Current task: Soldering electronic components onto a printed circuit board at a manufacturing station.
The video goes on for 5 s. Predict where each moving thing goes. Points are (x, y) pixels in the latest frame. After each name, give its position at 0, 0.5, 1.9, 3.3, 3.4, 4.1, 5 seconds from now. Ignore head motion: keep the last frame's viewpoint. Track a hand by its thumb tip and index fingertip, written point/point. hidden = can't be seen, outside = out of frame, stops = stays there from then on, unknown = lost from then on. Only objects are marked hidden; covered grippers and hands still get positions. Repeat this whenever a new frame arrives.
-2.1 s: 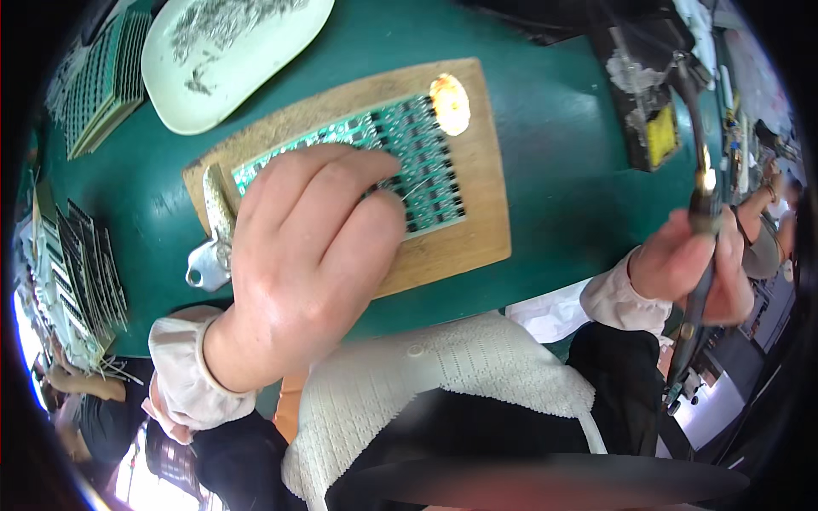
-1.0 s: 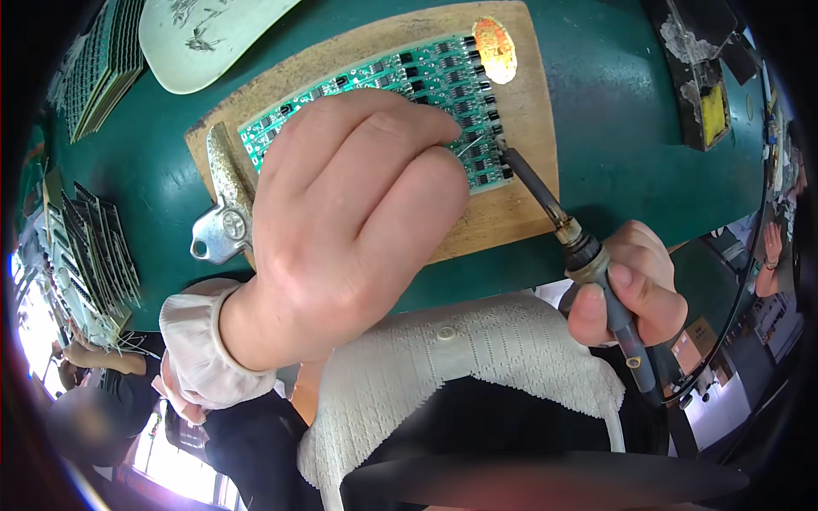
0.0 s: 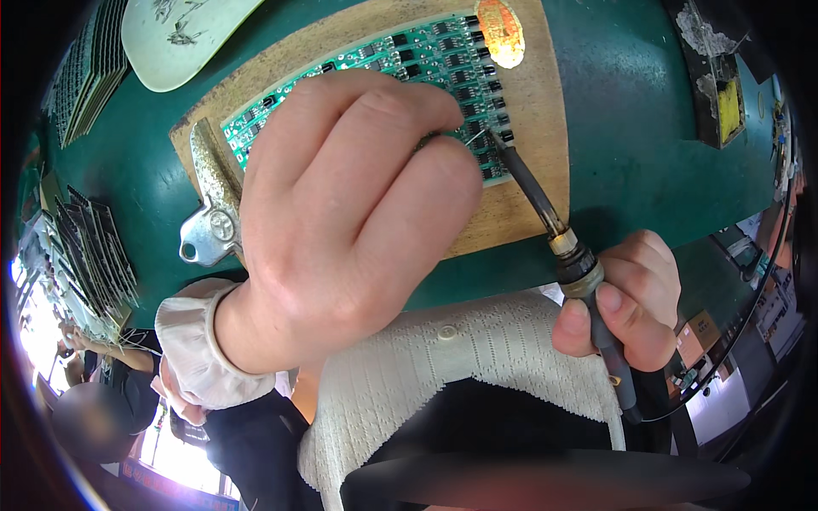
gray soldering iron: (578, 270) (579, 276) (580, 280) (589, 296) (587, 301) (581, 299) (662, 259)
thin silver solder wire: (473, 138) (474, 147) (480, 149) (496, 174) (491, 179) (485, 180) (518, 242)
left hand: (425, 151)/(433, 150) (426, 160)/(438, 155) (428, 159)/(440, 154) (449, 180)/(467, 171) (445, 183)/(463, 173) (435, 193)/(460, 176) (444, 244)/(469, 242)
right hand: (552, 293)/(614, 287) (551, 304)/(610, 293) (557, 311)/(617, 300) (570, 332)/(627, 319) (572, 336)/(627, 323) (572, 338)/(617, 327) (613, 317)/(644, 257)

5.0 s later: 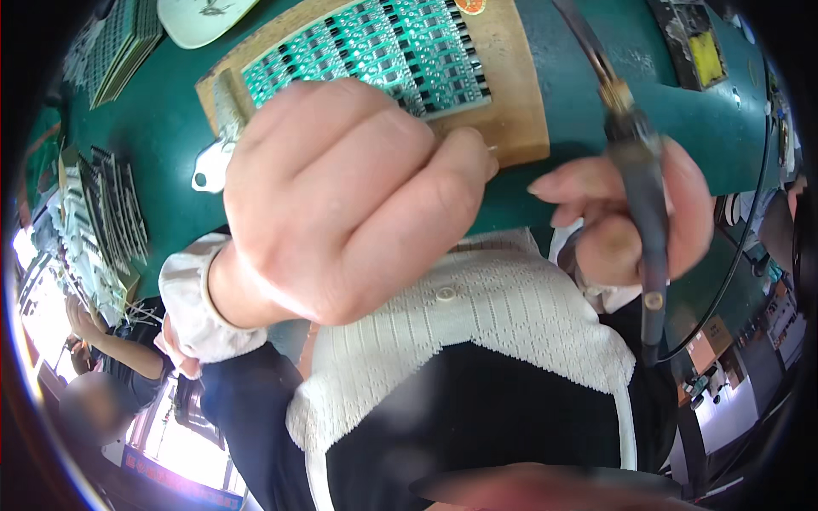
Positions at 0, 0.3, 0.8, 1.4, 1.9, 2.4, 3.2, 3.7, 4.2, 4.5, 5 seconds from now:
gray soldering iron: (631, 143) (567, 150) (624, 188) (620, 133) (555, 56) (508, 1) (500, 72) (487, 71) (494, 78) (495, 81) (493, 92)
thin silver solder wire: (492, 149) (458, 183) (409, 232) (372, 207) (438, 192) (382, 116) (318, 41) (318, 40) (324, 42) stops
left hand: (427, 161)/(440, 139) (463, 211)/(471, 213) (452, 446)/(455, 432) (442, 378)/(434, 361) (362, 204)/(362, 184) (282, 65)/(276, 53) (286, 71)/(280, 66) (287, 71)/(282, 64) (290, 73)/(284, 65) (290, 73)/(282, 66) (296, 77)/(289, 64)
right hand: (598, 218)/(610, 139) (485, 181)/(506, 96) (560, 181)/(598, 110) (540, 117)/(566, 35) (497, 143)/(510, 96) (501, 158)/(506, 1) (510, 135)/(532, 57) (495, 135)/(519, 57) (501, 139)/(529, 69) (494, 144)/(529, 78) (498, 155)/(531, 89)

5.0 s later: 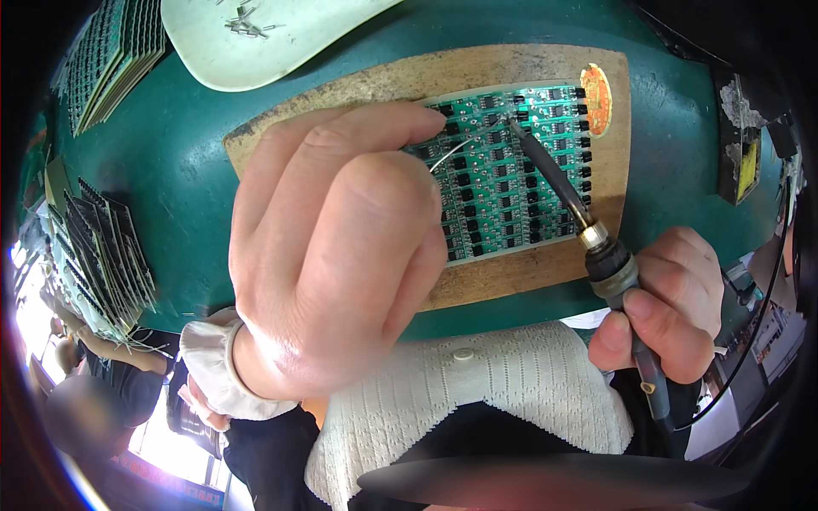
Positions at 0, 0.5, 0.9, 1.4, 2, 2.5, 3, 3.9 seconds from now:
gray soldering iron: (611, 266) (606, 272) (615, 282) (611, 283) (611, 294) (604, 291) (602, 296) (604, 304)
thin silver solder wire: (447, 155) (452, 160) (456, 164) (457, 165) (472, 191) (467, 176) (470, 181) (478, 183)
right hand: (599, 323)/(649, 293) (599, 323)/(644, 299) (607, 336)/(646, 316) (599, 332)/(638, 314) (599, 343)/(639, 324) (595, 347)/(634, 324) (596, 346)/(631, 332) (596, 357)/(631, 342)

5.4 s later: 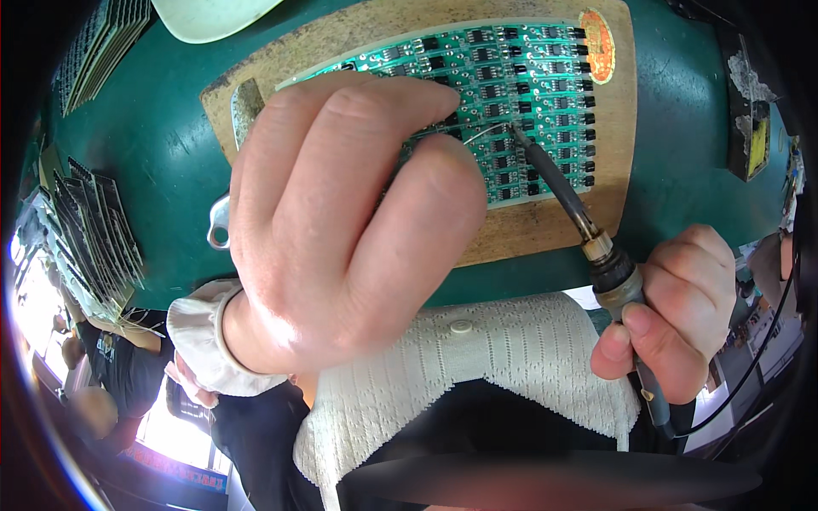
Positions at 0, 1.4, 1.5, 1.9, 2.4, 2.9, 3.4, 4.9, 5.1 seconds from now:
gray soldering iron: (615, 277) (620, 303) (615, 296) (602, 291) (601, 295) (604, 305) stops
thin silver solder wire: (481, 134) (496, 165) (497, 157) (499, 153) (501, 154) (501, 163) (505, 162) (508, 172) (510, 174)
left hand: (424, 150)/(432, 146) (439, 171)/(448, 176) (440, 166)/(452, 170) (444, 162)/(462, 164) (448, 165)/(464, 163) (447, 171)/(458, 169) (446, 173)/(464, 165) (450, 176)/(479, 176) (448, 176)/(481, 176)
right hand: (607, 336)/(645, 316) (578, 382)/(648, 334) (579, 370)/(645, 326) (596, 333)/(633, 318) (589, 324)/(628, 323) (588, 334)/(630, 327) (588, 342)/(625, 328) (594, 345)/(626, 338) (595, 347)/(626, 334)

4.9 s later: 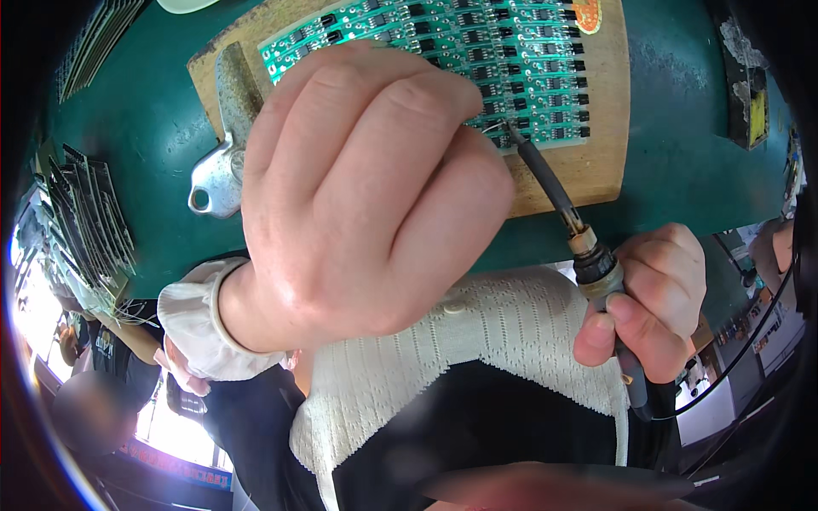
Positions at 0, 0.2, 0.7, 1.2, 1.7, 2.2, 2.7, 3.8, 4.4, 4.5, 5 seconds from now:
gray soldering iron: (597, 271) (602, 274) (598, 274) (596, 261) (657, 210) (620, 220) (603, 272) (591, 272) (591, 277) (591, 273) (615, 266)
thin silver solder wire: (492, 126) (495, 129) (491, 134) (489, 133) (514, 198) (534, 269) (479, 150) (485, 154) (489, 162) (490, 159) (495, 255)
left hand: (434, 136)/(460, 127) (432, 136)/(463, 127) (433, 143)/(459, 130) (436, 141)/(459, 132) (472, 219)/(487, 212) (470, 259)/(477, 271) (430, 163)/(443, 169) (437, 163)/(445, 166) (441, 168)/(449, 171) (441, 167)/(449, 171) (445, 246)/(443, 261)
right hand: (596, 315)/(630, 306) (597, 318)/(630, 302) (596, 318)/(628, 306) (587, 310)/(627, 294) (620, 301)/(668, 251) (565, 260)/(660, 241) (584, 295)/(625, 301) (575, 304)/(620, 302) (575, 310)/(619, 308) (575, 308)/(619, 307) (569, 314)/(633, 303)

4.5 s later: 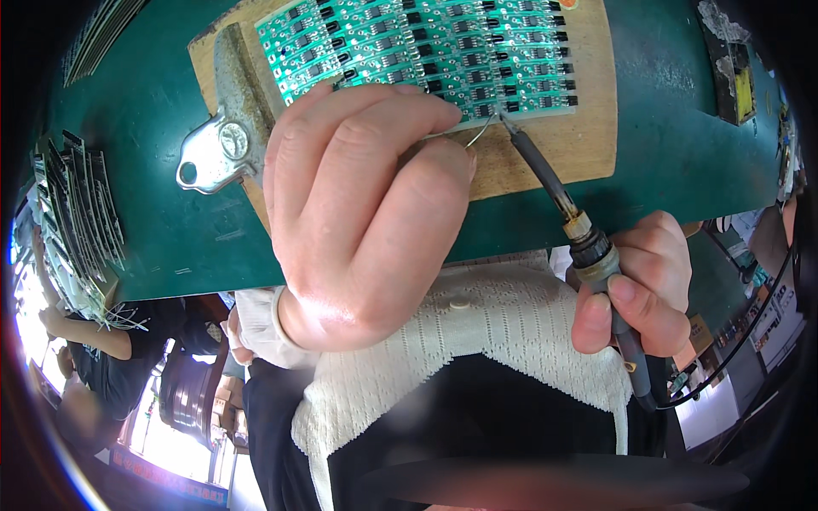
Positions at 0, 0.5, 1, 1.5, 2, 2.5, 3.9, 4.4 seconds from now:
gray soldering iron: (593, 253) (619, 241) (646, 85) (586, 122) (570, 114) (575, 113) (587, 139) (587, 138)
thin silver solder wire: (479, 134) (489, 229) (414, 119) (328, 20) (340, 16) (352, 16) (379, 22) (387, 48)
left hand: (429, 148)/(436, 144) (435, 225)/(431, 232) (292, 190)/(280, 177) (292, 59)/(279, 48) (300, 55)/(289, 44) (307, 55)/(300, 38) (321, 64)/(317, 39) (335, 79)/(336, 61)
right hand: (579, 293)/(627, 287) (573, 300)/(643, 278) (564, 195)/(743, 134) (579, 196)/(628, 150) (562, 190)/(615, 130) (570, 184)/(630, 124) (594, 221)/(648, 163) (596, 220)/(649, 158)

